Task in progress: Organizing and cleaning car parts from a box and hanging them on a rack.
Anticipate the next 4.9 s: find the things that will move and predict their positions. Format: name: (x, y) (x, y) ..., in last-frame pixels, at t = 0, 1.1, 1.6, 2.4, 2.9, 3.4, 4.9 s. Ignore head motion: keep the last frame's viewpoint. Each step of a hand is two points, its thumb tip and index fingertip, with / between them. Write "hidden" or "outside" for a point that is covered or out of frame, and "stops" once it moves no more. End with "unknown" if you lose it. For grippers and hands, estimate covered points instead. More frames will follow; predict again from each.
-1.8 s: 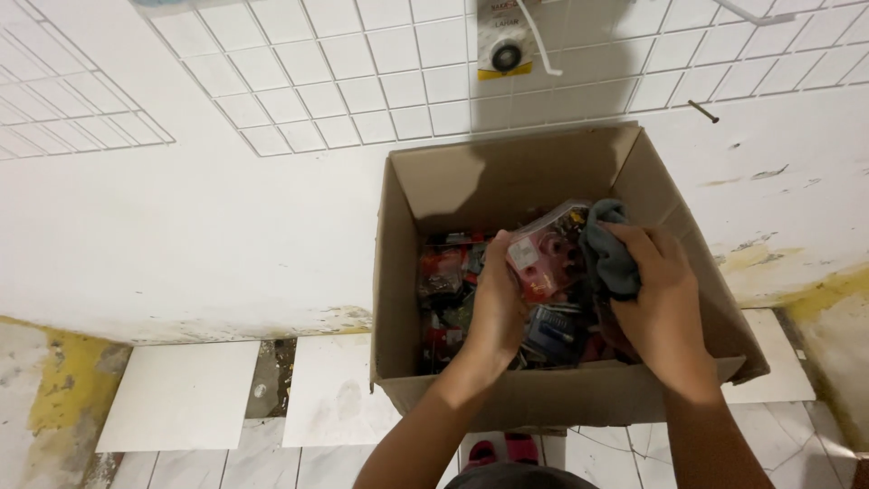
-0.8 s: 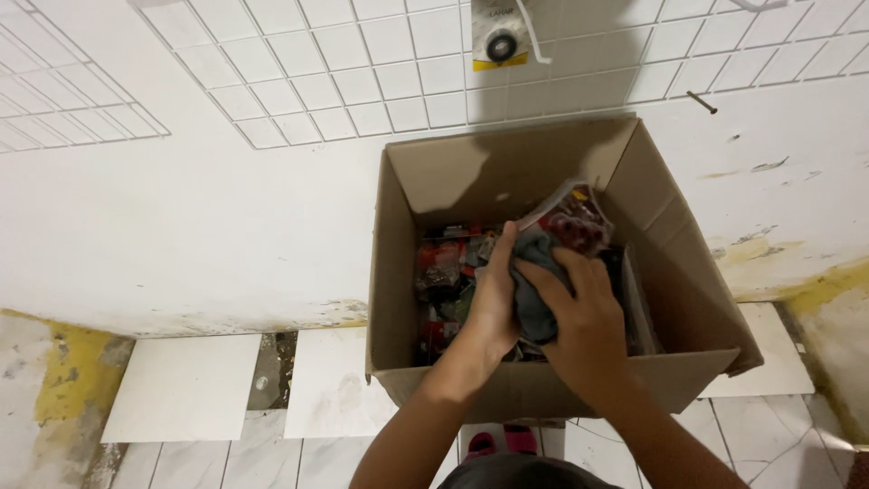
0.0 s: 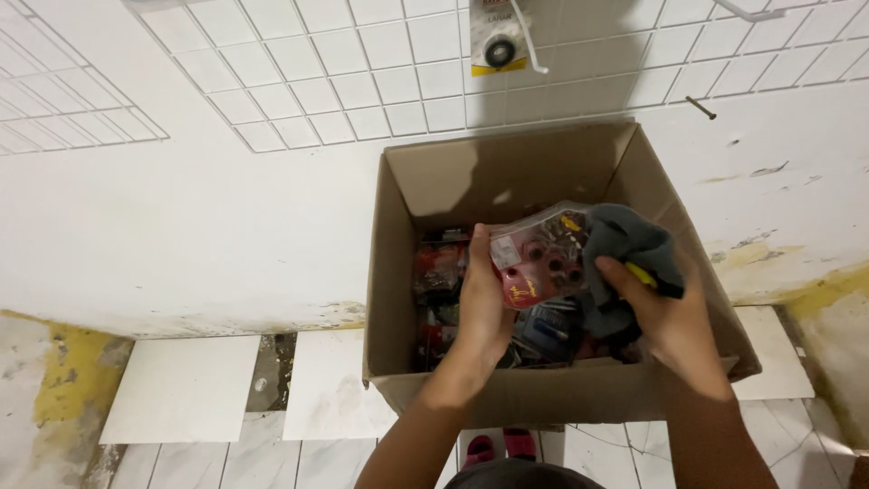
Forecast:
red and clear blister pack of rollers: (543, 255) (520, 269) (544, 235) (542, 239) (525, 278) (540, 247) (524, 243)
grey and yellow cleaning cloth: (627, 265) (558, 262) (535, 286) (527, 288) (559, 252) (525, 310) (524, 270)
left hand: (480, 225)/(508, 221) (514, 226)/(538, 219) (497, 232)/(533, 235) (497, 235)/(521, 250) (504, 232)/(534, 231) (487, 247)/(516, 241) (488, 233)/(515, 236)
right hand: (589, 268)/(614, 247) (544, 279)/(549, 233) (536, 320)/(518, 262) (535, 318)/(514, 264) (555, 260)/(541, 217) (527, 342)/(504, 294) (525, 286)/(515, 246)

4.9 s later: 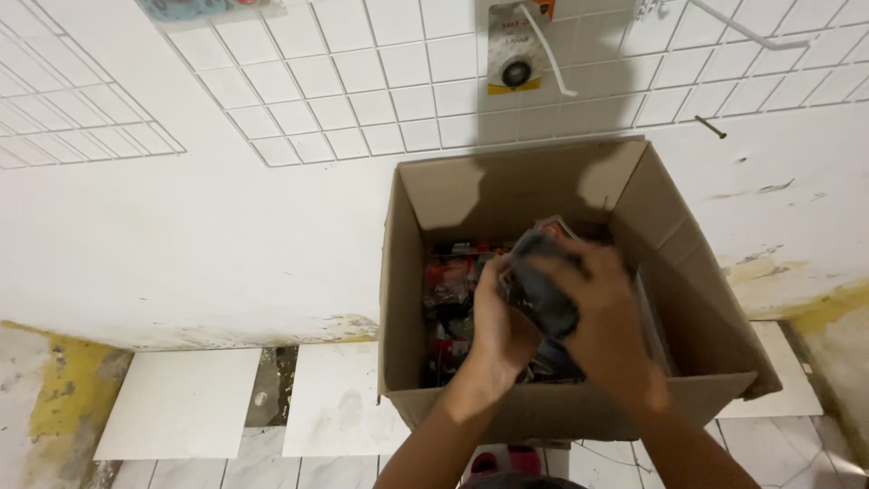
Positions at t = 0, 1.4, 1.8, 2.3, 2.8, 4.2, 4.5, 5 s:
red and clear blister pack of rollers: (540, 258) (555, 299) (548, 286) (554, 261) (559, 254) (565, 243) (557, 271) (563, 243)
grey and yellow cleaning cloth: (543, 285) (589, 261) (589, 252) (573, 286) (621, 311) (553, 305) (596, 259) (559, 303)
left hand: (505, 248)/(530, 251) (540, 252)/(565, 245) (530, 244)/(552, 233) (545, 260)/(545, 226) (542, 256)/(517, 225) (523, 253)/(564, 242) (539, 257)/(580, 251) (519, 257)/(563, 245)
right hand: (543, 301)/(534, 262) (581, 274)/(573, 233) (586, 268)/(580, 218) (512, 345)/(557, 255) (574, 298)/(600, 262) (560, 344)/(542, 292) (589, 299)/(585, 241) (571, 346)/(545, 285)

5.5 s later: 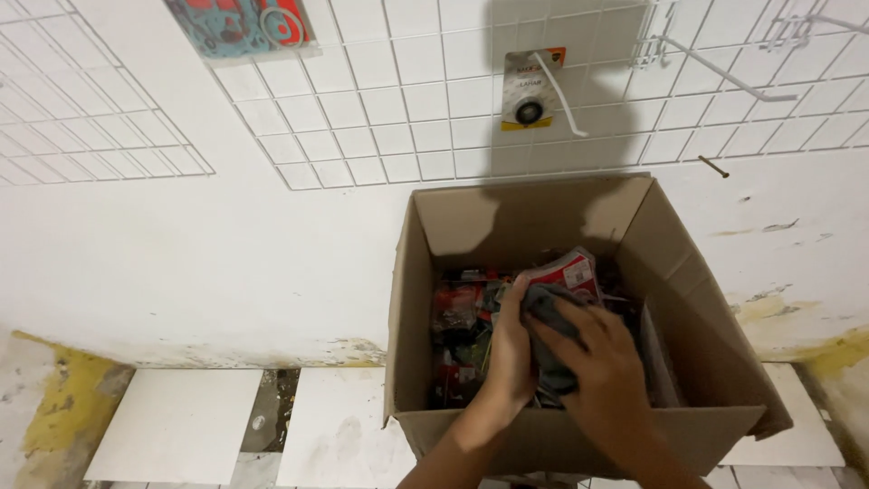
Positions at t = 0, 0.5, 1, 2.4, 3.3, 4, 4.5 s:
red and clear blister pack of rollers: (566, 281) (550, 314) (566, 312) (551, 318) (566, 306) (525, 283) (528, 279)
grey and yellow cleaning cloth: (550, 334) (577, 298) (609, 282) (577, 305) (619, 286) (568, 342) (566, 313)
left hand: (515, 285)/(547, 292) (525, 286)/(570, 278) (528, 288)/(576, 280) (531, 292)/(562, 288) (519, 287)/(566, 289) (470, 281)/(521, 258) (495, 281)/(547, 261)
right hand: (565, 377)/(537, 322) (599, 350)/(565, 290) (611, 323)/(599, 263) (585, 360)/(572, 295) (619, 321)/(619, 265) (570, 394)/(561, 331) (577, 365)/(548, 293)

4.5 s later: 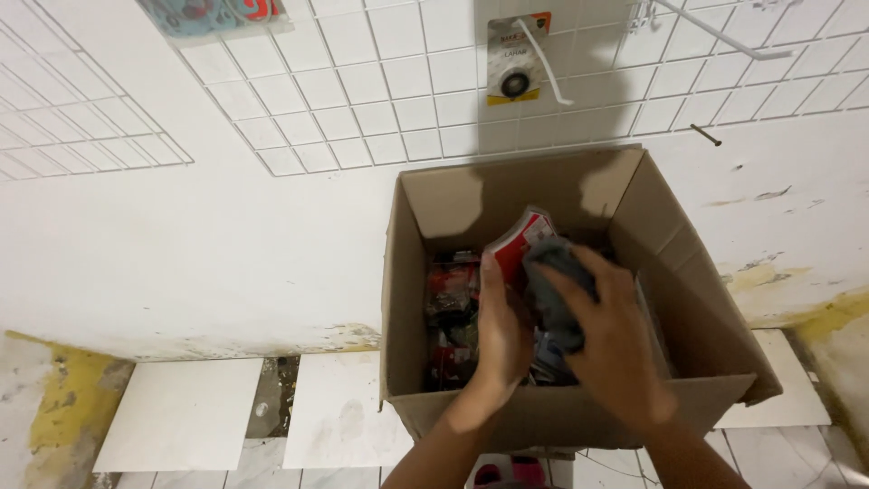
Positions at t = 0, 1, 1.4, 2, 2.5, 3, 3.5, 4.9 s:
red and clear blister pack of rollers: (520, 255) (525, 258) (531, 260) (550, 263) (546, 189) (528, 205) (497, 213) outside
grey and yellow cleaning cloth: (559, 289) (573, 296) (584, 288) (626, 261) (612, 205) (533, 256) (523, 269) (573, 265)
left hand: (486, 259)/(539, 236) (482, 252)/(535, 230) (481, 253)/(540, 237) (506, 221)/(524, 224) (533, 178)/(508, 172) (476, 181)/(520, 185) (467, 169)/(502, 176) outside
right hand: (571, 341)/(541, 269) (584, 345)/(571, 291) (600, 334)/(579, 274) (600, 260)/(617, 228) (591, 201)/(600, 189) (533, 266)/(523, 242) (540, 272)/(517, 258) outside

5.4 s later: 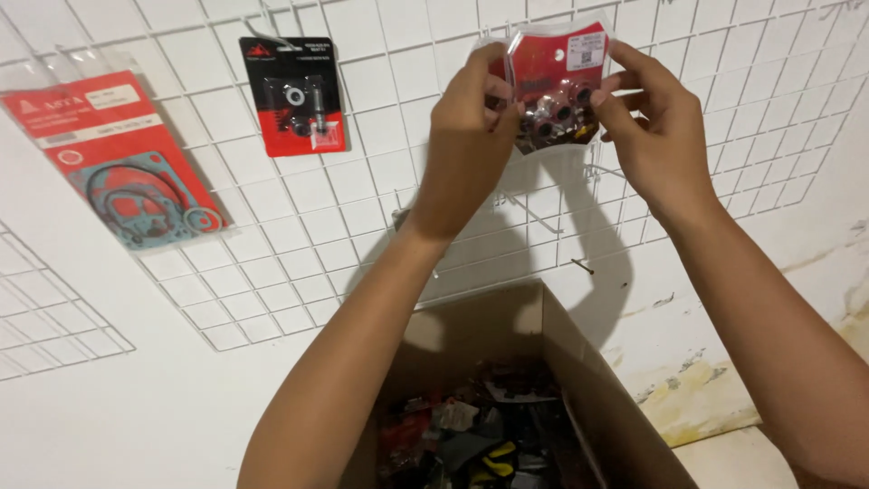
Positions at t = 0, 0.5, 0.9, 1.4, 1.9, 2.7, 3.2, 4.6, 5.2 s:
red and clear blister pack of rollers: (557, 87) (546, 78) (537, 86) (533, 88) (502, 129) hidden hidden hidden hidden
grey and yellow cleaning cloth: (478, 448) (478, 448) (478, 448) (478, 448) (478, 448) (469, 483) (489, 485) (508, 386) (496, 412)
left hand: (516, 109)/(508, 47) (501, 94)/(504, 48) (495, 98)/(494, 58) (490, 107)/(479, 66) (450, 197)/(432, 159) (441, 398)/(438, 383) (491, 444)/(503, 400) (415, 341)/(447, 362) (409, 351)/(470, 347)
right hand: (600, 102)/(603, 47) (589, 94)/(591, 44) (576, 95)/(582, 52) (576, 95)/(583, 54) (600, 150)/(619, 97) outside/(443, 458) outside (492, 355)/(518, 332) (509, 379)/(493, 319)

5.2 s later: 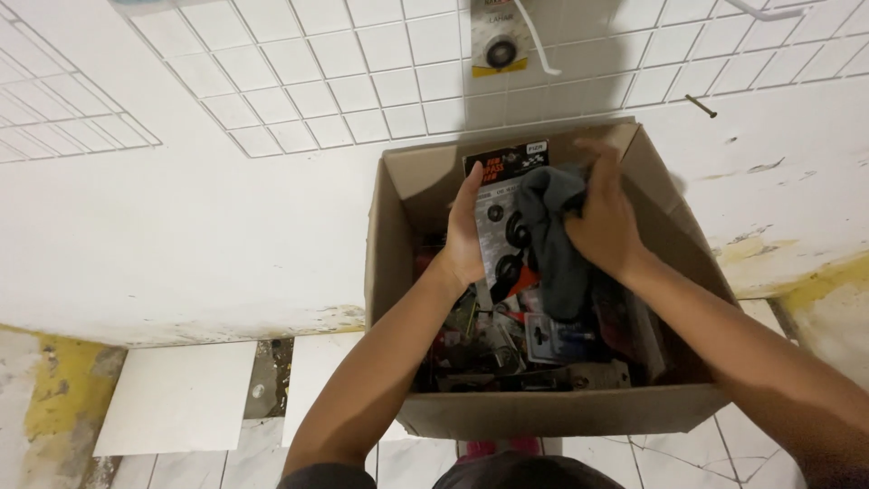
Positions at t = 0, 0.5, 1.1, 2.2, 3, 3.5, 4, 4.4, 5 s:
grey and yellow cleaning cloth: (557, 238) (495, 277) (566, 199) (562, 202) (540, 233) (566, 207) (560, 211) (549, 227) (525, 221)
black and grey card pack of ring seals: (508, 221) (501, 213) (524, 241) (523, 248) (516, 253) (520, 237) (513, 229) (505, 224) (514, 236)
left hand: (466, 173)/(532, 177) (434, 172)/(539, 174) (472, 177)/(552, 189) (512, 176)/(569, 198) (476, 179)/(528, 207) (474, 169)/(540, 181) (441, 147)/(543, 154) (433, 151)/(522, 141) (465, 164)/(544, 151)
right hand: (578, 208)/(579, 139) (490, 340)/(466, 294) (548, 168)/(545, 147) (547, 183)/(543, 155) (526, 232)/(522, 210) (552, 187)/(554, 168) (551, 194)/(548, 175) (539, 203)/(538, 186) (529, 235)/(515, 223)

